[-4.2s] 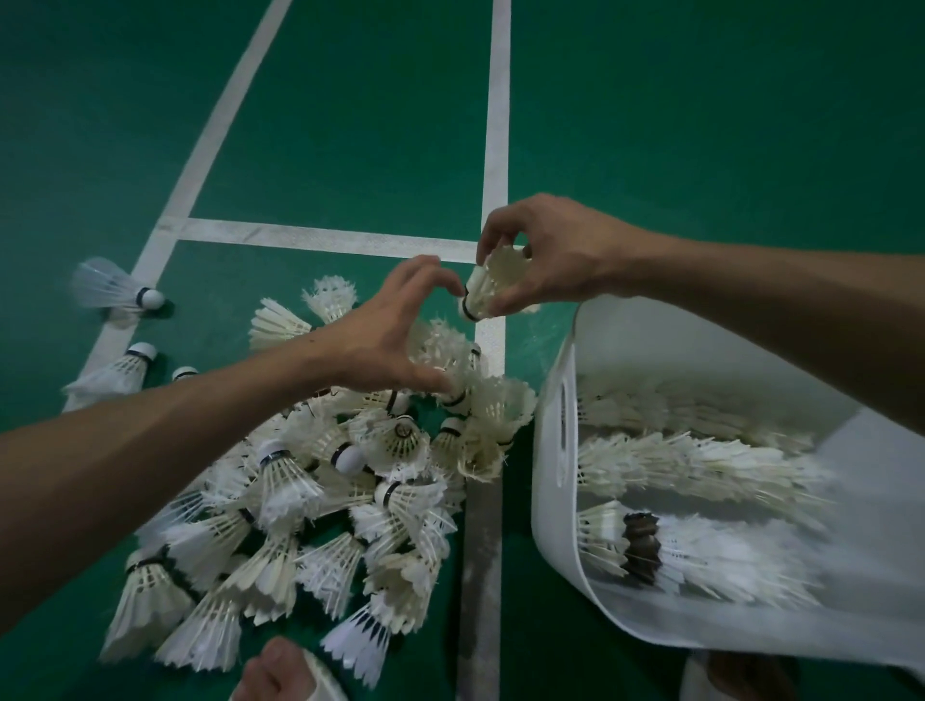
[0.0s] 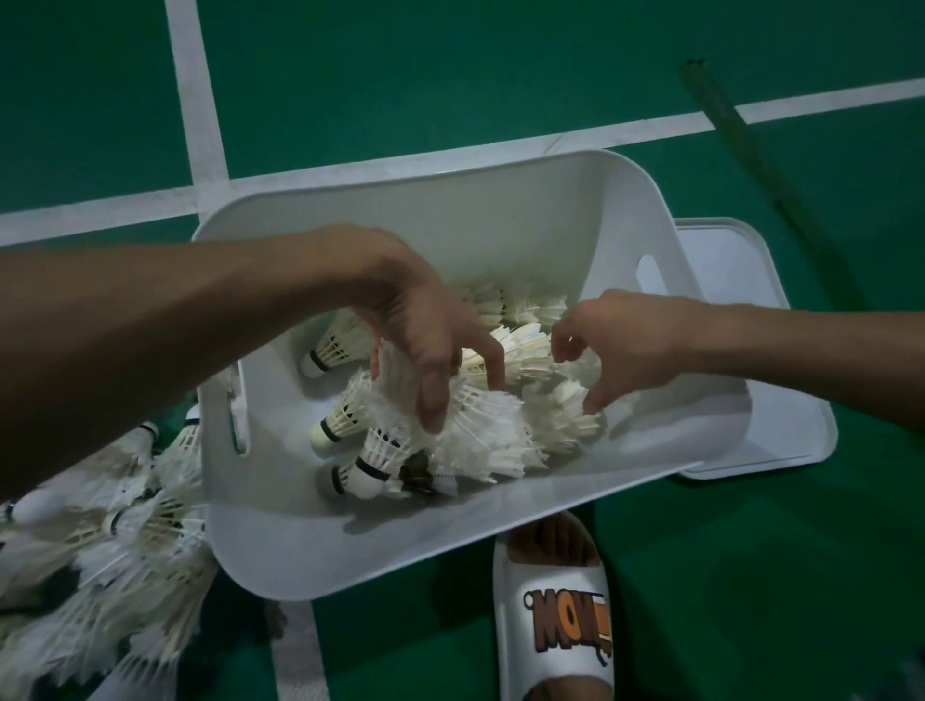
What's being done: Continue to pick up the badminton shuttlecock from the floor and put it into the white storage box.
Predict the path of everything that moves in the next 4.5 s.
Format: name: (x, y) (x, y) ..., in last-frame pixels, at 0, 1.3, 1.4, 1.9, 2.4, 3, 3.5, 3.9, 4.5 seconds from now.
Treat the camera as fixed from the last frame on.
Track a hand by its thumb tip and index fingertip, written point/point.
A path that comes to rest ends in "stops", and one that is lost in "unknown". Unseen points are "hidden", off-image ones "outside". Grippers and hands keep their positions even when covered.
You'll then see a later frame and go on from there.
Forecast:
white feather shuttlecock: (383, 451) (407, 422) (376, 426) (349, 447) (334, 453) stops
white feather shuttlecock: hidden (367, 301) (356, 299) (318, 299) (313, 308) (445, 351) (370, 405) (388, 434) (367, 437)
white feather shuttlecock: hidden (346, 243) (334, 239) (293, 242) (293, 253) (347, 282) (338, 280) (332, 286) (340, 295)
left hand: (440, 417)/(491, 389) (390, 270)/(379, 231) (377, 271)/(370, 229) (339, 271)/(336, 224) (337, 289)/(337, 237) (395, 304)/(386, 254) (379, 297)/(366, 257) (374, 297)/(360, 263) (384, 314)/(368, 246)
right hand: (575, 411)/(554, 361) (414, 439)/(407, 378) (384, 446)/(376, 383) (361, 480)/(334, 395) (343, 468)/(341, 379) (407, 366)/(417, 234) (357, 407)/(376, 315) (397, 459)/(382, 381) (384, 439)/(398, 351)

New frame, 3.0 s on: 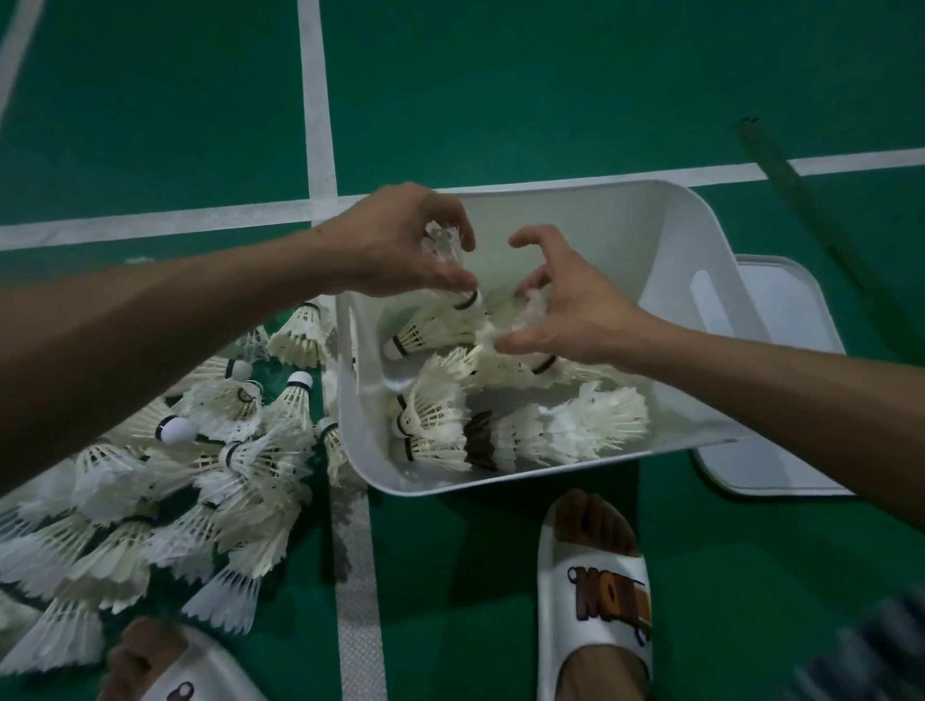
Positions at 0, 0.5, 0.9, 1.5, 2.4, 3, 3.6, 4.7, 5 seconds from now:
white feather shuttlecock: (520, 330) (454, 369) (460, 402) (442, 403) hidden hidden hidden hidden hidden
white feather shuttlecock: (451, 264) (439, 266) (434, 270) (439, 278) (497, 362) (468, 402) (455, 404) (439, 401) (439, 401)
left hand: (485, 286)/(478, 250) (468, 284)/(459, 253) (465, 283)/(454, 257) (470, 298)/(461, 245) (418, 431)/(459, 372) (413, 415)/(453, 368) (426, 411)/(468, 371) (412, 240)/(410, 186) (274, 262)/(266, 218)
right hand: (486, 341)/(503, 237) (442, 370)/(461, 300) (466, 425)/(456, 361) (460, 401)/(472, 337) (484, 402)/(480, 331) (474, 422)/(483, 379) (454, 435)/(467, 378) (427, 262)/(432, 214) (312, 191)/(331, 156)

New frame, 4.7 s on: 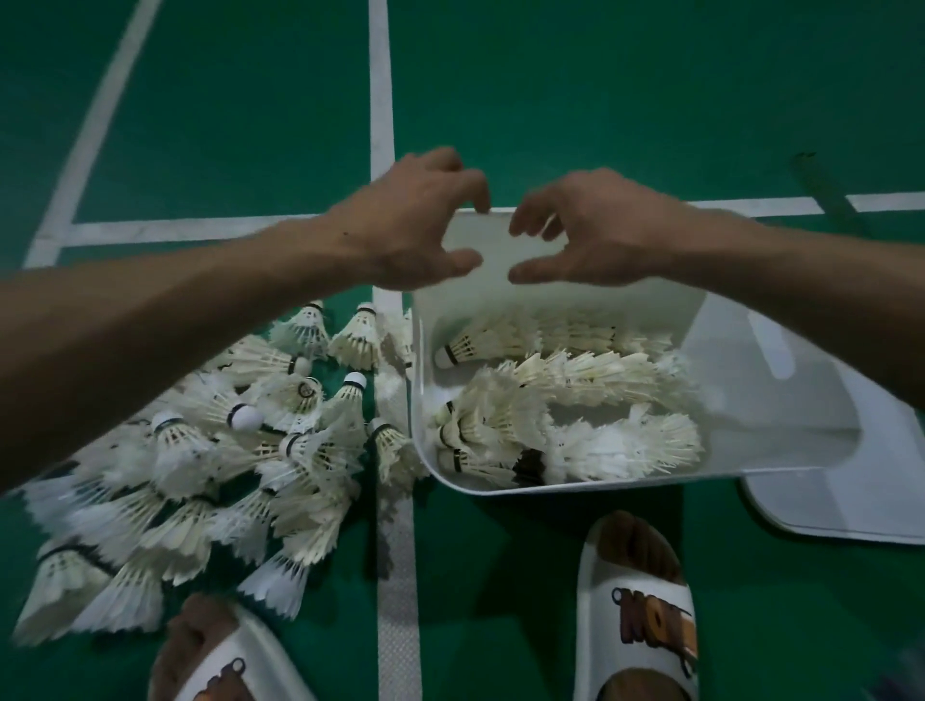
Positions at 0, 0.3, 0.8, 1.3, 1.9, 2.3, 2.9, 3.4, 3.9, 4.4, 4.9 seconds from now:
white feather shuttlecock: (403, 340) (403, 340) (403, 340) (403, 340) (406, 331) (379, 267) (397, 170) (578, 200) (622, 334) (587, 405) (546, 390)
white feather shuttlecock: (357, 337) (357, 337) (357, 337) (355, 340) (337, 334) (331, 293) (310, 192) (441, 94) (592, 198) (593, 203) (587, 205)
white feather shuttlecock: (302, 331) (302, 331) (302, 331) hidden hidden hidden (267, 206) (375, 121) (541, 208) (546, 216) (536, 217)
white feather shuttlecock: (267, 360) (267, 360) (267, 360) (267, 360) (267, 360) (257, 342) (249, 284) (345, 222) (469, 288) (475, 287) (467, 287)
left hand: (488, 255)/(488, 205) (352, 268)/(346, 227) (346, 311)/(352, 280) (359, 331)/(379, 323) (344, 327)/(354, 316) (336, 289)/(343, 272) (316, 230)/(313, 187) (438, 148)/(444, 71) (589, 248)/(614, 189) (587, 268)/(615, 208) (577, 266)/(601, 209)
right hand: (501, 276)/(505, 231) (402, 205)/(417, 174) (358, 309)/(354, 277) (386, 320)/(359, 305) (396, 331)/(385, 315) (387, 267)/(370, 248) (434, 184)/(419, 130) (614, 219)/(629, 159) (656, 347)/(643, 295) (610, 416)/(587, 380) (568, 432)/(554, 379)

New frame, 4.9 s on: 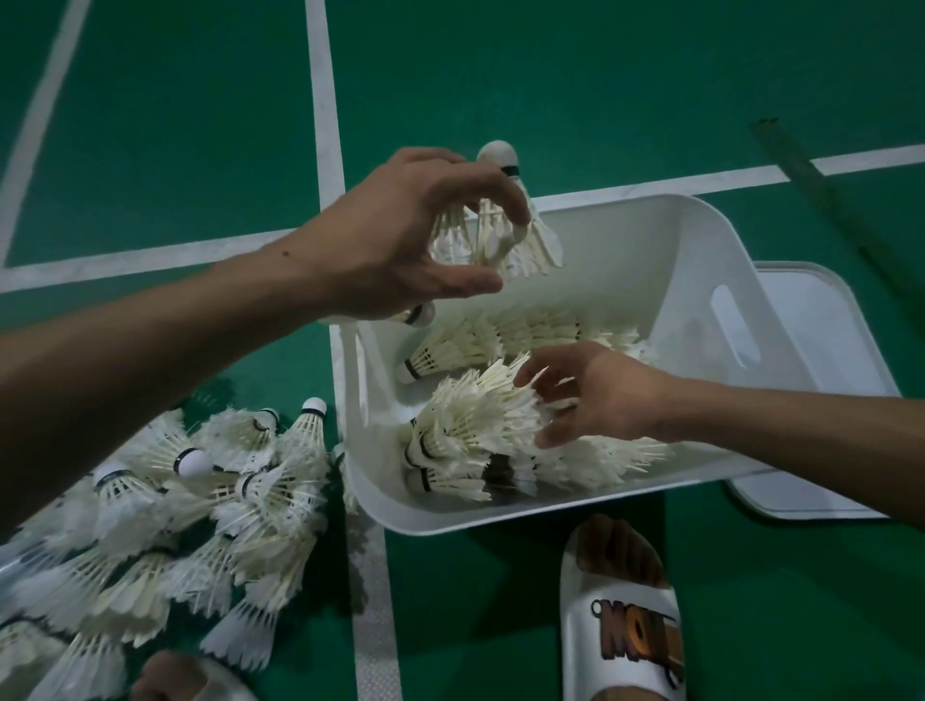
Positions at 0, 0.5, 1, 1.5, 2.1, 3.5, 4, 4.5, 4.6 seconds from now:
white feather shuttlecock: (515, 212) (510, 212) (494, 209) (593, 345) (553, 404) hidden hidden hidden hidden
white feather shuttlecock: (452, 234) (449, 235) (431, 243) (417, 242) (421, 241) (410, 202) (464, 239) (504, 321) (501, 321)
white feather shuttlecock: (393, 314) (394, 310) (386, 310) (370, 308) (375, 305) (365, 287) (587, 282) (637, 370) (628, 373)
left hand: (507, 281)/(529, 215) (503, 280)/(528, 211) (453, 291)/(510, 186) (453, 264)/(464, 236) (457, 261)/(468, 235) (447, 216)/(460, 185) (508, 198)/(500, 219) (537, 354)/(529, 286) (531, 351)/(520, 302)
right hand: (530, 448)/(513, 391) (523, 323)/(516, 287) (481, 249)/(464, 231) (601, 383)/(584, 326) (568, 449)/(543, 370) (421, 294)/(427, 257) (589, 229)/(574, 229) (614, 381)/(620, 357) (603, 389)/(604, 365)

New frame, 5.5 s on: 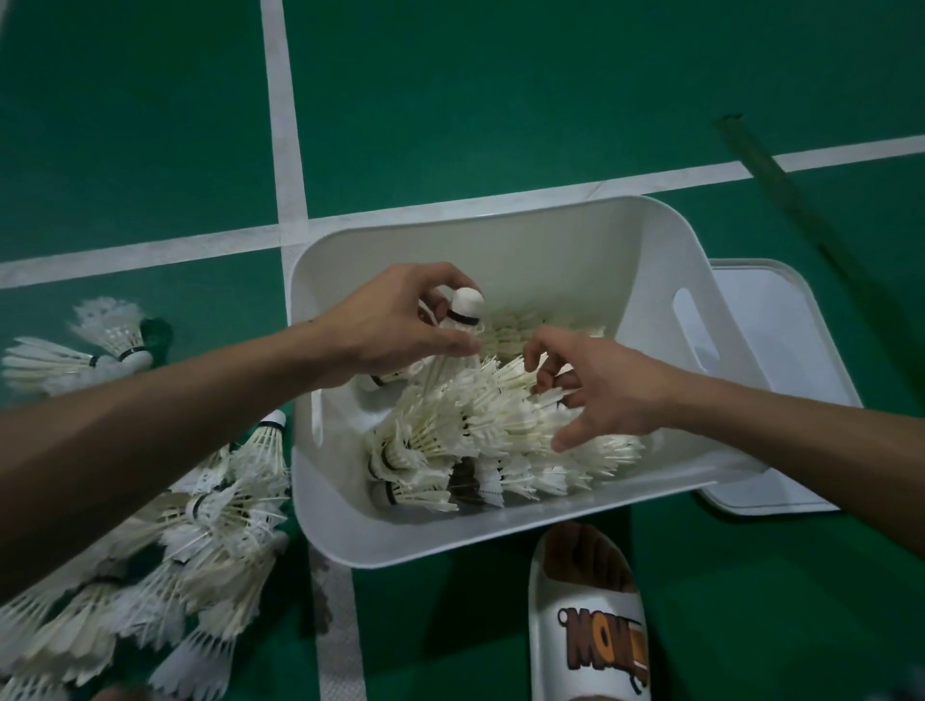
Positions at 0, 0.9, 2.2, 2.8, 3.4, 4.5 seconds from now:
white feather shuttlecock: (454, 332) (595, 348) (558, 397) hidden hidden hidden
white feather shuttlecock: (113, 330) (113, 330) (113, 330) (113, 330) hidden (184, 337)
white feather shuttlecock: hidden hidden hidden hidden (69, 390) (116, 395)
left hand: (489, 343)/(483, 302) (561, 406)/(552, 333) (461, 445)/(556, 391) (476, 362)/(497, 306) (131, 337)/(127, 287) (129, 414)/(141, 361)
right hand: (548, 452)/(525, 376) (609, 378)/(578, 327) (575, 435)/(558, 381) (534, 349)/(518, 291) (144, 273)/(154, 227) (170, 340)/(161, 326)

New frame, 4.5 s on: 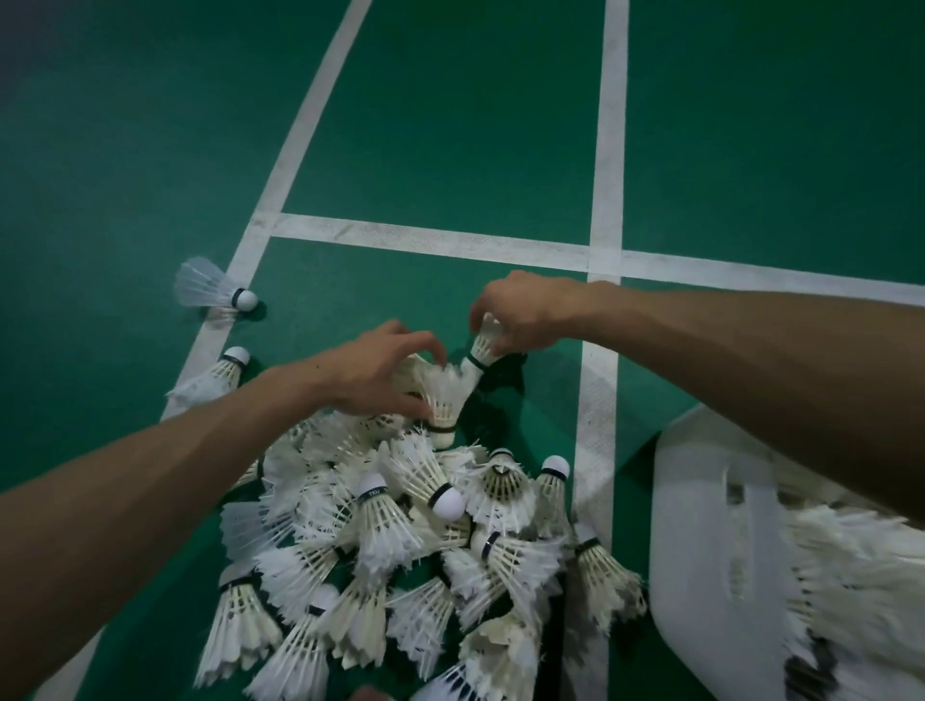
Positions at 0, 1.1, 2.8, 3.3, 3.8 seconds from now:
white feather shuttlecock: (487, 344) (567, 269) outside outside outside
white feather shuttlecock: (445, 397) (551, 437) hidden outside outside
left hand: (441, 414)/(452, 359) (547, 423)/(534, 417) unknown
right hand: (486, 349)/(472, 327) (588, 297)/(555, 239) outside outside outside

